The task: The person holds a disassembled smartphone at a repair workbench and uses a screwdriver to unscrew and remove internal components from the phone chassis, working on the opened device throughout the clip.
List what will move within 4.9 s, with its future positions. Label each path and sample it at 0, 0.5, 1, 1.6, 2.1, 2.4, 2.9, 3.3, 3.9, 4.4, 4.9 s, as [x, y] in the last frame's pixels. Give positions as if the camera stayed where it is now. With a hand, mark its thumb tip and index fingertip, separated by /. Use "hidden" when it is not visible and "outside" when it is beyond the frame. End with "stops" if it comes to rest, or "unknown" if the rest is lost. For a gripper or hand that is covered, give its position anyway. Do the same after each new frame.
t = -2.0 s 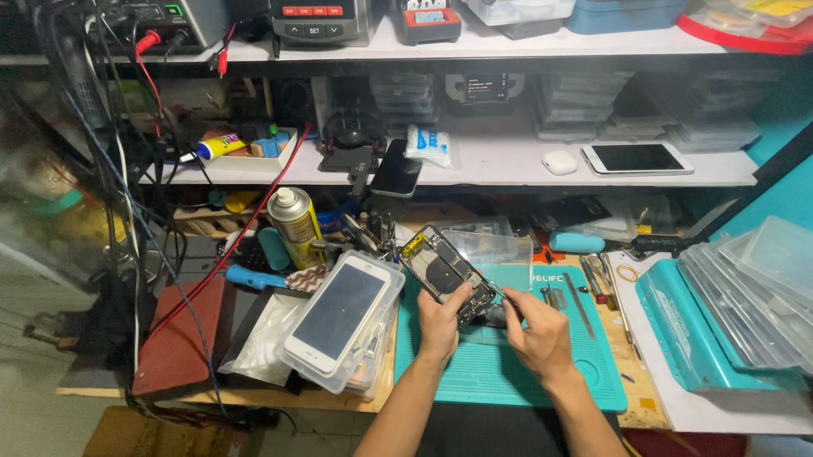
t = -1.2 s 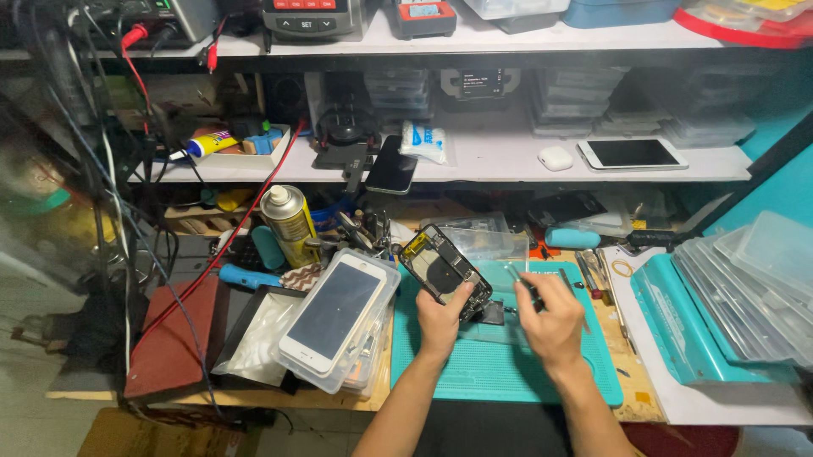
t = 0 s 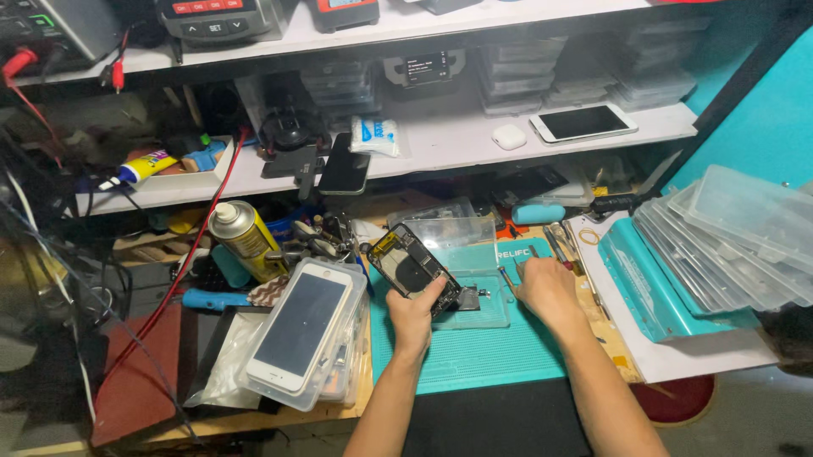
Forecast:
metal tweezers: [537, 264] [531, 289] stops
slim brass-colored screwdriver: [508, 282] [467, 287] [464, 289] stops
right hand: [523, 287]/[528, 283] [470, 291]/[458, 273] [462, 290]/[457, 275] [462, 291]/[457, 278] [463, 291]/[459, 277] [464, 291]/[460, 278] [465, 290]/[459, 277] [462, 290]/[458, 276] [463, 293]/[454, 276] [460, 298]/[450, 279] [456, 289]/[454, 282]

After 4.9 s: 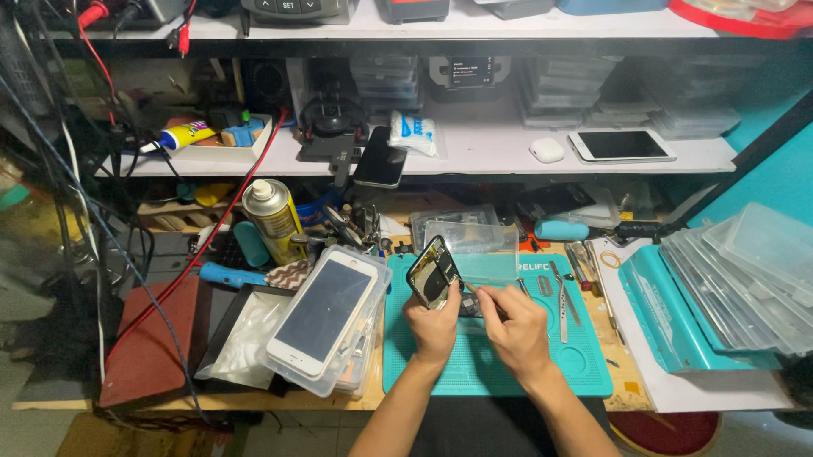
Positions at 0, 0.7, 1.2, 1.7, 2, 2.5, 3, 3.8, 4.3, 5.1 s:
metal tweezers: [563, 308] [563, 308] [563, 308] [563, 308] [575, 274] [523, 283] [507, 293] [491, 294] [488, 296] [486, 299]
slim brass-colored screwdriver: [490, 301] [498, 295] [526, 284] [538, 305] stops
right hand: [480, 295]/[479, 287] [487, 291]/[486, 284] [515, 284]/[517, 269] [539, 287]/[550, 291] [556, 297]/[567, 290] [498, 292]/[497, 275] [485, 297]/[487, 283] [473, 291]/[476, 278] [471, 293]/[477, 282] [465, 297]/[472, 286]

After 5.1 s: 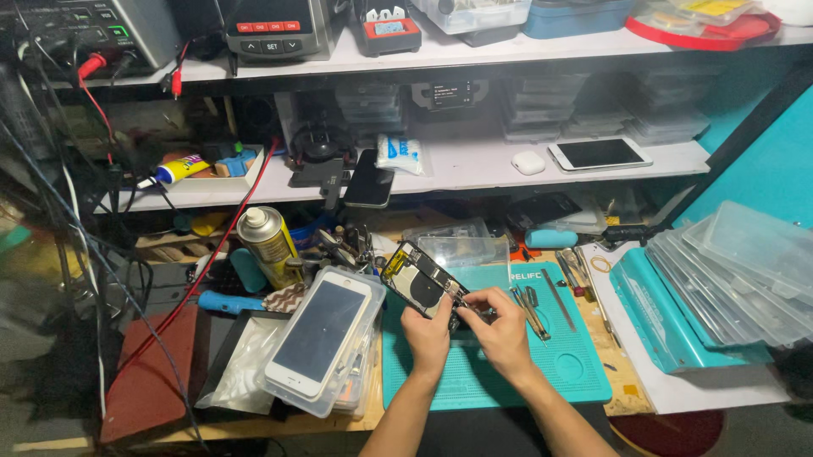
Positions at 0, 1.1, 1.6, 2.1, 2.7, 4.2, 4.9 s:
opened smartphone chassis: [423, 283] [424, 284] [424, 284] [425, 284] [428, 284] [449, 294] [451, 297]
metal tweezers: [476, 308] [476, 309] [476, 309] [476, 311] [482, 311] [493, 311] [496, 314]
left hand: [448, 295]/[443, 291] [447, 295]/[446, 292] [447, 295]/[446, 290] [448, 296]/[446, 293] [447, 299]/[444, 293] [456, 308]/[462, 288] [457, 311]/[465, 293]
right hand: [460, 311]/[466, 300] [459, 312]/[466, 305] [458, 309]/[464, 303] [458, 309]/[464, 305] [473, 311]/[476, 302] [499, 320]/[486, 304] [500, 318]/[490, 307]

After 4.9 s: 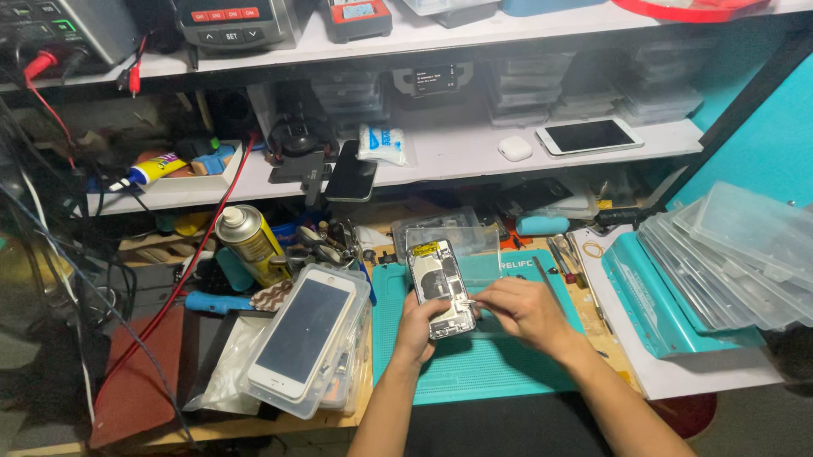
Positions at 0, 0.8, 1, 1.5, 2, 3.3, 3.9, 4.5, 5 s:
opened smartphone chassis: [440, 288] [444, 288] [444, 288] [439, 285] [410, 279] [428, 264] [423, 261] [440, 268] [440, 267]
metal tweezers: [484, 305] [486, 301] [485, 300] [491, 296] [513, 295] [465, 280] [485, 287] [494, 267] [496, 275]
small dark phone component: [464, 305] [468, 302] [469, 301] [485, 303] [496, 292] hidden hidden hidden hidden
left hand: [446, 303]/[454, 284] [454, 304]/[456, 283] [456, 307]/[457, 285] [454, 299]/[451, 281] [425, 296]/[414, 288] [439, 272]/[429, 259] [431, 266]/[421, 255] [447, 273]/[441, 255] [452, 276]/[441, 255]
right hand: [488, 309]/[478, 298] [500, 310]/[480, 295] [500, 309]/[483, 294] [493, 296]/[491, 287] [512, 296]/[514, 290] [461, 284]/[453, 269] [464, 294]/[468, 290] [476, 270]/[474, 260] [473, 283]/[470, 269]

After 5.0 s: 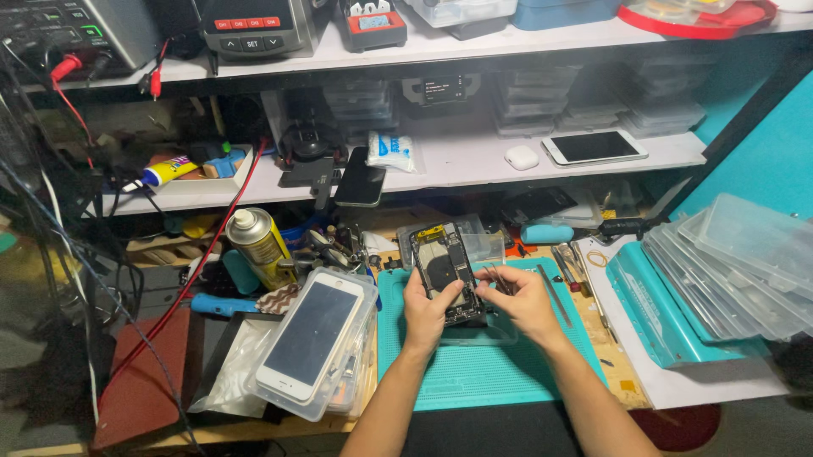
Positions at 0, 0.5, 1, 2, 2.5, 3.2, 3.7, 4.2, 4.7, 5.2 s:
opened smartphone chassis: [447, 273] [448, 274] [451, 274] [449, 285] [423, 274] [448, 291] [450, 294] stops
metal tweezers: [502, 282] [503, 284] [505, 284] [495, 278] [498, 287] [476, 283] [486, 283] [494, 276] [489, 282] [489, 281]
left hand: [459, 282]/[448, 261] [455, 282]/[449, 260] [460, 282]/[454, 263] [457, 279]/[446, 265] [430, 265]/[423, 261] [454, 276]/[448, 269] stops
right hand: [479, 290]/[476, 276] [482, 293]/[479, 278] [485, 292]/[482, 277] [484, 281]/[480, 260] [484, 293]/[485, 280] [476, 287]/[467, 267] [475, 286]/[469, 269] [484, 276]/[480, 256] [481, 280]/[478, 265] [478, 280]/[475, 266]

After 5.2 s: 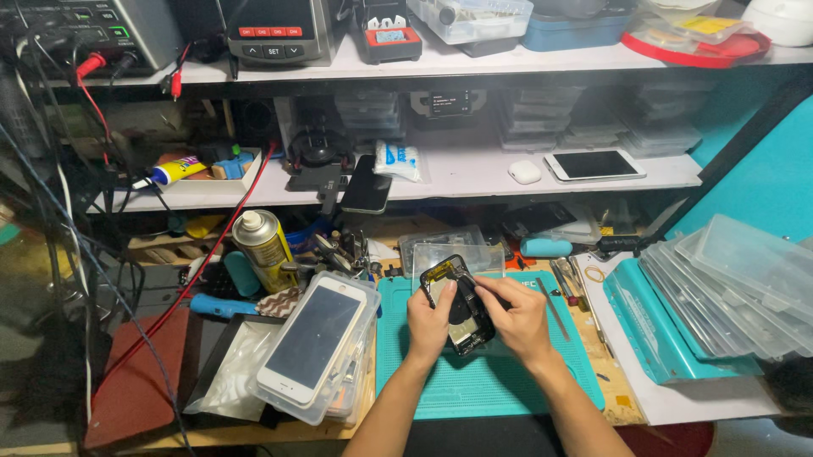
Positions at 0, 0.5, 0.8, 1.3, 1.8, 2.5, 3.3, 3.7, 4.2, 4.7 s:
opened smartphone chassis: [456, 305] [458, 305] [458, 305] [457, 306] [457, 308] [456, 305] [476, 290] stops
metal tweezers: [490, 292] [494, 291] [495, 291] [494, 294] [492, 293] [473, 293] [480, 310] stops
left hand: [451, 283]/[455, 281] [452, 284]/[457, 282] [453, 285]/[457, 282] [452, 286]/[455, 282] [452, 286]/[455, 285] [420, 275]/[459, 269] [456, 318]/[455, 254] [456, 317]/[456, 254] stops
right hand: [480, 291]/[478, 276] [480, 290]/[474, 280] [482, 289]/[477, 276] [481, 289]/[478, 276] [479, 291]/[472, 280] [470, 296]/[467, 275] [473, 317]/[469, 299] [476, 318]/[471, 299] stops

